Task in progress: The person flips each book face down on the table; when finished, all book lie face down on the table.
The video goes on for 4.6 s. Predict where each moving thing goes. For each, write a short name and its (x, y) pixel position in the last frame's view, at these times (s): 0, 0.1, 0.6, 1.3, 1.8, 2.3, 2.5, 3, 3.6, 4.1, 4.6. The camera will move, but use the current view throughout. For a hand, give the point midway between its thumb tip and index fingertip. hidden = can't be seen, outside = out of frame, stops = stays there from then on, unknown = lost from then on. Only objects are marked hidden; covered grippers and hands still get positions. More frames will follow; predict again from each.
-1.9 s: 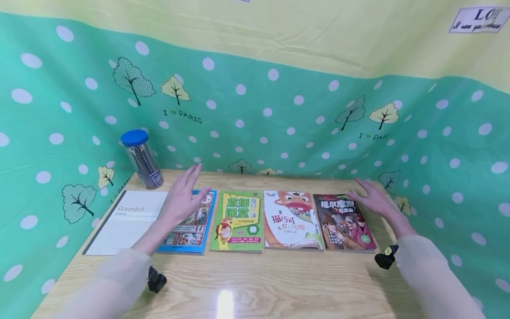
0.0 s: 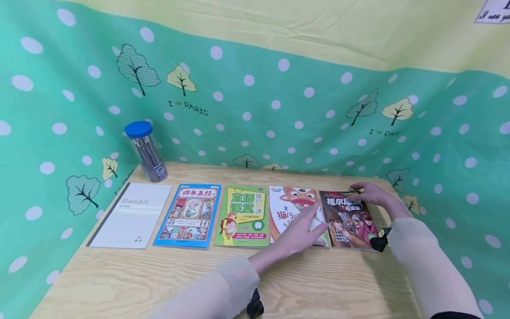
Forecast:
dark red illustrated book: (350, 219) (350, 219) (350, 219) (350, 219) (350, 219) (348, 220) (348, 220) (348, 220) (349, 214) (333, 204) (312, 196)
left hand: (322, 210) (325, 213) (334, 231) (343, 230) (345, 232) (334, 225) (334, 225) (334, 227) (334, 227) (306, 209) (276, 193)
right hand: (348, 194) (348, 195) (349, 198) (348, 200) (348, 200) (348, 201) (348, 200) (349, 199) (350, 191) (349, 178) (341, 174)

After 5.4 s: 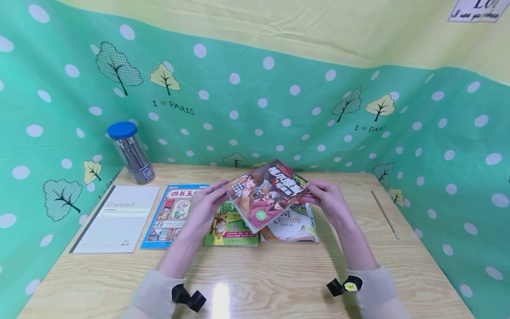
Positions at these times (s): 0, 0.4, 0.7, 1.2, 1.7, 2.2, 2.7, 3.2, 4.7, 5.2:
dark red illustrated book: (268, 195) (262, 193) (261, 192) (261, 188) (262, 184) (262, 180) (261, 176) (262, 175) (265, 185) (265, 184)
left hand: (223, 185) (216, 183) (215, 183) (214, 181) (214, 180) (214, 178) (213, 177) (213, 176) (218, 179) (217, 179)

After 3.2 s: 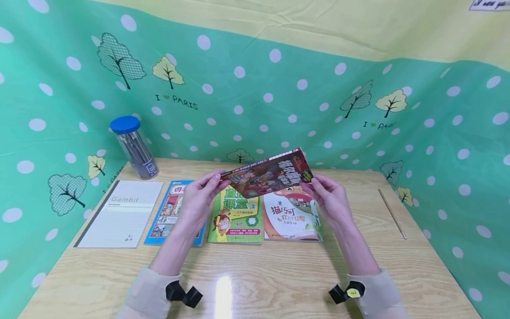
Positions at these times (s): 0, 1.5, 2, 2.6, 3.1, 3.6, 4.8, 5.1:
dark red illustrated book: (266, 174) (270, 184) (270, 183) (271, 182) (274, 181) (286, 188) (334, 199) (339, 201)
left hand: (216, 174) (222, 177) (221, 176) (224, 180) (234, 186) (249, 187) (312, 211) (320, 214)
right hand: (308, 177) (310, 176) (311, 175) (308, 179) (300, 180) (311, 184) (344, 175) (344, 178)

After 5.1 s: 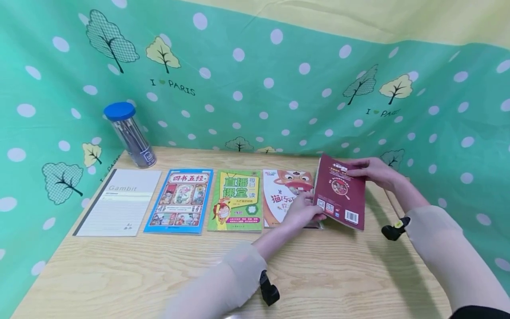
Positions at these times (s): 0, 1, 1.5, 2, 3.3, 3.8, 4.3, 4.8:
dark red illustrated book: (340, 191) (346, 198) stops
left hand: (320, 204) (338, 218) unknown
right hand: (345, 167) (340, 175) (340, 176) (341, 176) (321, 168) (304, 171) (298, 179) (296, 180)

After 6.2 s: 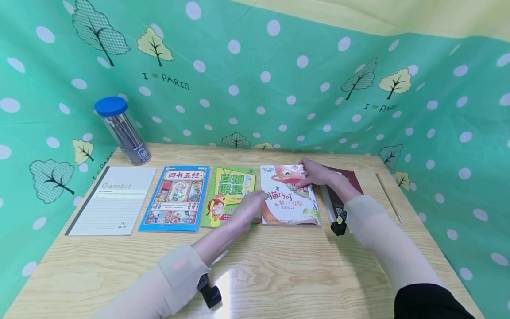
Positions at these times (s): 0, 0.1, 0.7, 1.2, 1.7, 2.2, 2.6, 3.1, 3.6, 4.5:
white book with orange cartoon cat: (288, 194) (288, 194) (289, 194) (289, 194) (289, 194) (284, 184) (273, 175) (266, 174) (264, 173) (263, 168)
left hand: (264, 195) (264, 195) (268, 194) (263, 195) (257, 199) (247, 192) (230, 175) (217, 167) (214, 164) (210, 162)
right hand: (294, 176) (294, 175) (294, 175) (294, 175) (296, 173) (300, 154) (304, 144) (306, 153) (307, 161) (306, 164)

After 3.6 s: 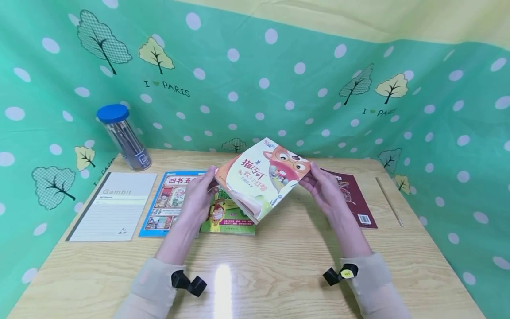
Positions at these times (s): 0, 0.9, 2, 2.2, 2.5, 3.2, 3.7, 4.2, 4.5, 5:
white book with orange cartoon cat: (263, 177) (262, 172) (262, 160) (262, 158) (263, 159) (264, 166) (265, 172) (268, 172) (271, 172) (272, 168)
left hand: (214, 169) (210, 166) (209, 160) (208, 160) (210, 161) (212, 162) (212, 163) (216, 164) (220, 166) (225, 171)

